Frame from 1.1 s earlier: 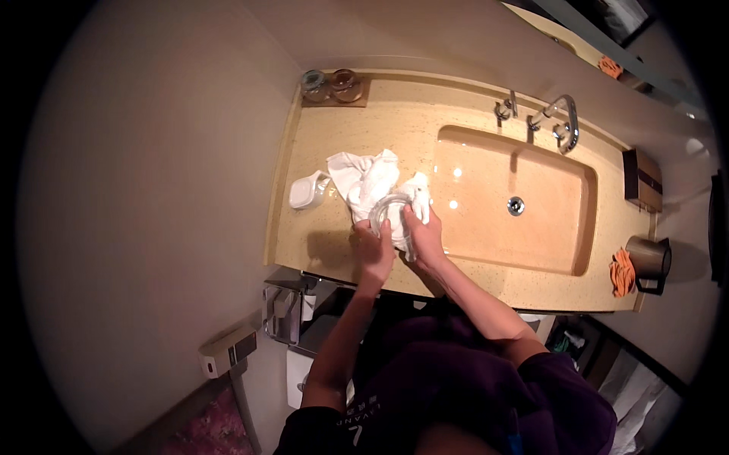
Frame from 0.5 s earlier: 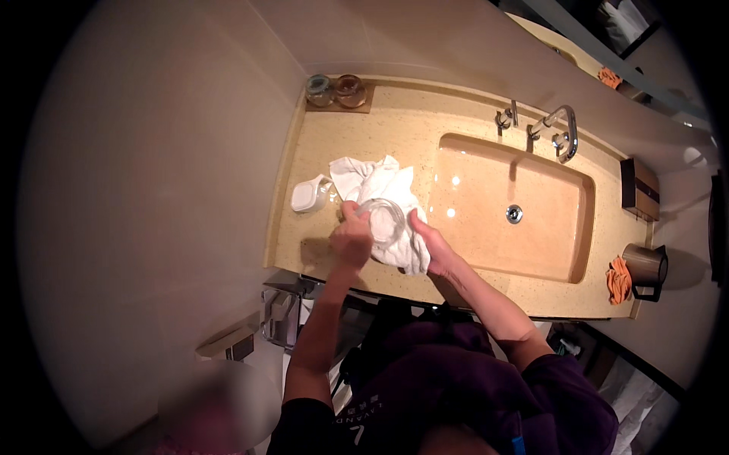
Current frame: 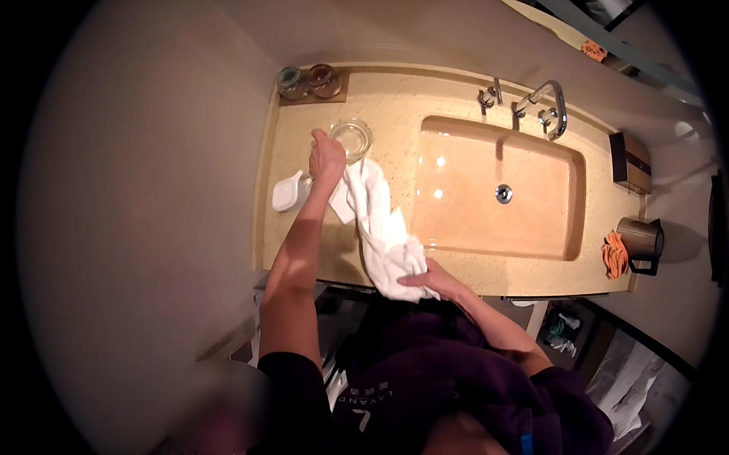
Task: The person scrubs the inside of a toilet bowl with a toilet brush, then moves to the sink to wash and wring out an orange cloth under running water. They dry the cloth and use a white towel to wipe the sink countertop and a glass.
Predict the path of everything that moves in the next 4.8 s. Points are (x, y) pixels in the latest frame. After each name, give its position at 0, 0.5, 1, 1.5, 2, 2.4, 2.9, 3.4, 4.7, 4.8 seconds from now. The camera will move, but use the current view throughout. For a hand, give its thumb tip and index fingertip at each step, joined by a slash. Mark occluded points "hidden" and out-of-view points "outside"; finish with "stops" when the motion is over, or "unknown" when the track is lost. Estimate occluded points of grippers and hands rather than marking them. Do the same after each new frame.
white towel: (385, 239) (375, 246) (374, 240) (380, 234) (355, 195) (359, 216) (361, 238) (354, 217) (360, 209) (361, 214)
white square mug: (288, 192) (288, 192) (298, 193) (306, 204) (348, 233) (345, 247) (335, 224) (317, 234) (309, 217) (314, 217)
left hand: (333, 140)/(323, 137) (336, 141)/(321, 136) (292, 184)/(299, 181) (298, 219)/(293, 224) (374, 239)/(365, 243) (362, 248)/(353, 254) (304, 217)/(308, 238) (291, 225)/(309, 232) (295, 234)/(300, 250) (295, 234)/(303, 249)
right hand: (401, 283)/(396, 263) (396, 272)/(390, 262) (393, 249)/(388, 239) (408, 224)/(395, 226) (366, 207)/(363, 191) (358, 197)/(359, 209) (353, 199)/(335, 220) (368, 263)/(343, 254) (349, 245)/(355, 224) (348, 261)/(350, 238)

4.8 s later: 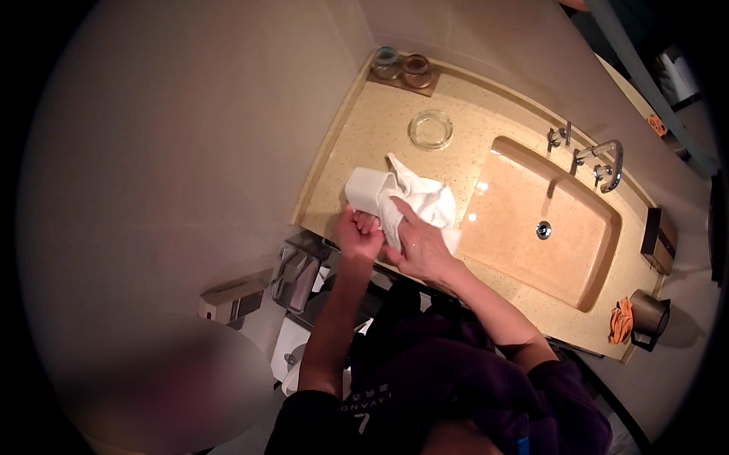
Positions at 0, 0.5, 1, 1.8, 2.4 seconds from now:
white towel: (421, 201) (417, 209) (414, 219) (419, 213) (419, 214)
white square mug: (370, 191) (381, 204) (346, 199) (365, 202) (380, 211)
left hand: (345, 203)/(350, 218) (346, 192)/(356, 214) (322, 206)/(327, 220) (339, 212)/(342, 229) (345, 211)/(353, 236)
right hand: (395, 241)/(403, 221) (404, 244)/(401, 235) (425, 226)/(424, 210) (422, 210)/(425, 200) (378, 259)/(371, 231)

